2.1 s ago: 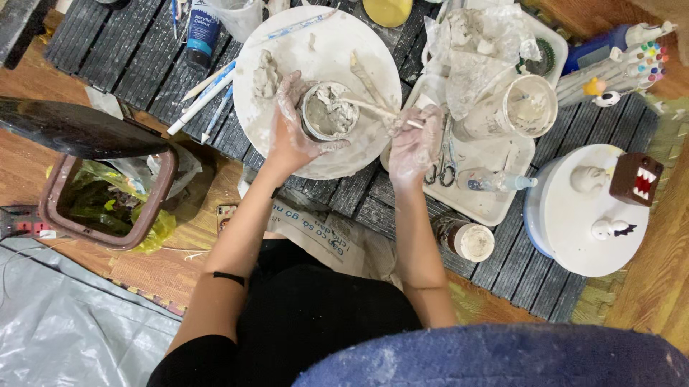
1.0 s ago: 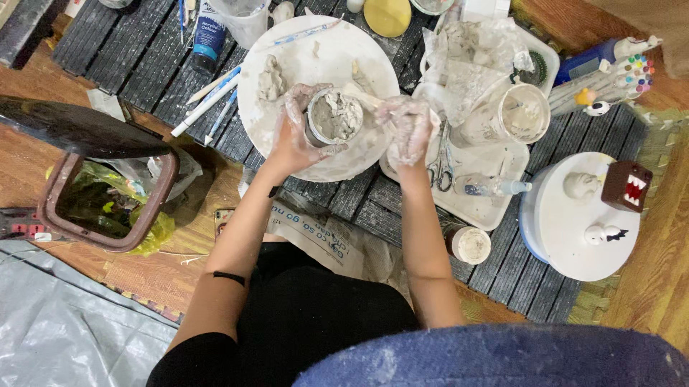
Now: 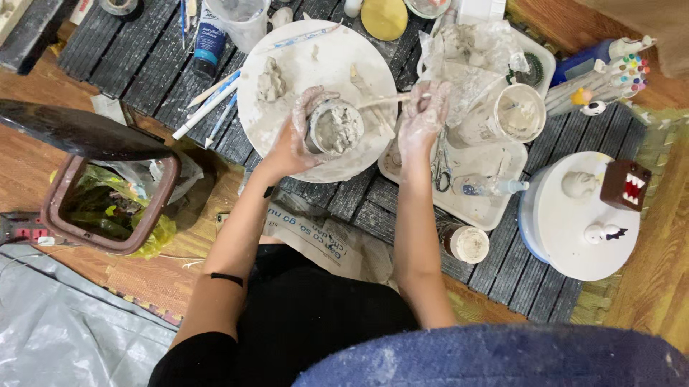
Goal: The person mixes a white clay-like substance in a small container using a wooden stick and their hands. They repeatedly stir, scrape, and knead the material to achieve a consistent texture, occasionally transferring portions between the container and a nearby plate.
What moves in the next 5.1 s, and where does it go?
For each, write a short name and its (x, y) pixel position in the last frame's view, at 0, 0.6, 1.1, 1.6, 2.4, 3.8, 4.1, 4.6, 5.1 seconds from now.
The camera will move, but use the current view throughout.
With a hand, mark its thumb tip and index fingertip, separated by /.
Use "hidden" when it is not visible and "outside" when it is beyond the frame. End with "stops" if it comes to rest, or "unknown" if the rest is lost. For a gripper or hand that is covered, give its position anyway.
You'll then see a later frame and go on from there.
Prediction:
small round container of clay: (335, 128) (331, 123) (332, 119) (338, 121) (332, 123) (329, 114) (329, 113) (335, 114) (338, 118)
flat wooden stirring stick: (388, 101) (375, 98) (387, 103) (345, 125) (354, 119) (359, 105) (376, 125) (379, 118) (364, 145)
left hand: (336, 159)/(316, 89) (344, 155)/(304, 83) (347, 153)/(288, 75) (352, 153)/(312, 91) (340, 146)/(317, 98) (338, 143)/(311, 89) (342, 143)/(303, 93) (344, 143)/(306, 88) (342, 146)/(317, 95)
right hand: (447, 84)/(431, 83) (433, 113)/(419, 109) (445, 114)/(435, 111) (368, 146)/(360, 153) (378, 146)/(383, 127) (403, 126)/(393, 111) (412, 147)/(402, 134) (417, 132)/(401, 131) (403, 154)/(389, 157)

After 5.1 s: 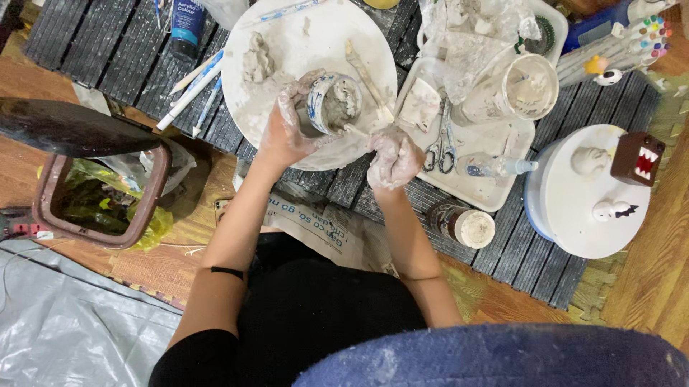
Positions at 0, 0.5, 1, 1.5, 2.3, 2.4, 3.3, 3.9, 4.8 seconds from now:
small round container of clay: (333, 104) (319, 96) (319, 93) (320, 95) stops
flat wooden stirring stick: (361, 133) (379, 104) (393, 116) (372, 109) (347, 87) (343, 87) (337, 86) (345, 86) (350, 89)
left hand: (337, 134)/(308, 80) (339, 124)/(293, 70) (335, 121)/(282, 60) (338, 123)/(282, 63) (338, 125)/(288, 68) (337, 123)/(282, 65) (337, 128)/(290, 72) (336, 126)/(296, 76) (337, 126)/(288, 73)
right hand: (403, 142)/(388, 145) (445, 108)/(425, 109) (464, 137)/(436, 133) (435, 117)/(411, 116) (365, 74)/(358, 70) (361, 69)/(358, 57) (357, 68)/(347, 73) (383, 56)/(375, 61) (375, 62)/(364, 82)

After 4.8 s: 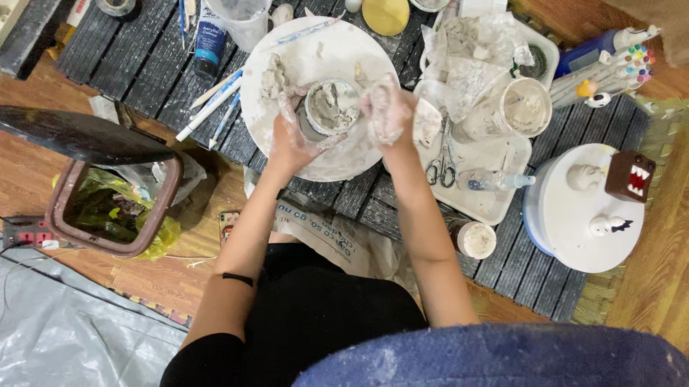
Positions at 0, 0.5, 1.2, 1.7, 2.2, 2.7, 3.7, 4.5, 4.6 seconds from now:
small round container of clay: (331, 109) (349, 112) stops
flat wooden stirring stick: (356, 101) (393, 73) stops
left hand: (343, 136)/(299, 86) (325, 103)/(298, 66) (326, 42)/(333, 39) (332, 75)/(329, 67) (351, 93)/(342, 83) (334, 82)/(331, 71) (337, 82)/(333, 44) (356, 99)/(351, 58) (335, 61)/(324, 14)
right hand: (379, 78)/(369, 96) (463, 68)/(438, 49) (360, 37)/(348, 61) (360, 59)/(355, 71) (349, 77)/(356, 89) (347, 85)/(348, 83) (370, 68)/(348, 46) (360, 76)/(338, 43) (345, 86)/(324, 61)

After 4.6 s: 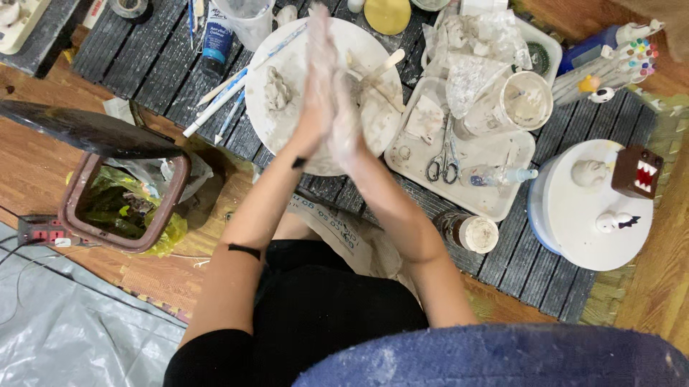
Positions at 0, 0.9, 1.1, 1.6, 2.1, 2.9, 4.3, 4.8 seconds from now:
left hand: (330, 57)/(320, 11) (348, 88)/(346, 39) (336, 33)/outside (306, 52)/(306, 25) (366, 107)/(342, 58) (360, 106)/(339, 73) (358, 107)/(350, 92) (345, 91)/(344, 82)
right hand: (342, 83)/(321, 58) (372, 37)/(351, 2) (340, 67)/(329, 35) (415, 21)/outside (431, 29)/outside (448, 34)/outside (377, 48)/(351, 6) (360, 46)/(346, 16)

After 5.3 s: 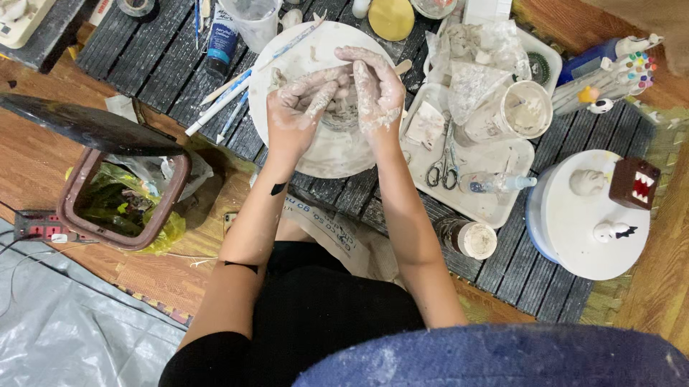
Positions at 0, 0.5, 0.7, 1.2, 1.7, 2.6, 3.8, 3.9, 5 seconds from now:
left hand: (333, 88)/(337, 71) (345, 93)/(346, 82) (341, 93)/(344, 81) (327, 83)/(328, 67) (322, 89)/(335, 72) (327, 87)/(317, 97) (331, 86)/(325, 50) (343, 94)/(342, 62) (333, 69)/(336, 54)
right hand: (357, 66)/(350, 52) (349, 82)/(366, 80) (351, 85)/(365, 77) (359, 98)/(366, 95) (372, 92)/(365, 100) (386, 88)/(376, 102) (334, 67)/(331, 22) (348, 41)/(339, 5) (361, 47)/(356, 76)

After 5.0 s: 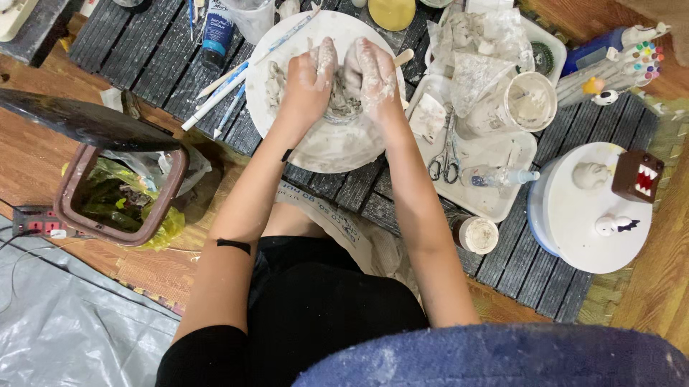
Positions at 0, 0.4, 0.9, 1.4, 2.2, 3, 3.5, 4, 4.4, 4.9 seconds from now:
left hand: (332, 61)/(335, 46) (329, 45)/(335, 57) (367, 98)/(364, 67) (355, 69)/(340, 30) (342, 61)/(340, 40) (328, 77)/(321, 69) (349, 90)/(325, 46) (342, 83)/(342, 76) (338, 75)/(331, 48) (328, 104)/(341, 78)
right hand: (361, 39)/(356, 68) (352, 38)/(357, 50) (374, 29)/(350, 29) (362, 47)/(344, 25) (386, 40)/(340, 39) (349, 72)/(344, 58) (344, 74)/(332, 35) (349, 85)/(345, 41) (342, 107)/(338, 93) (362, 113)/(352, 94)

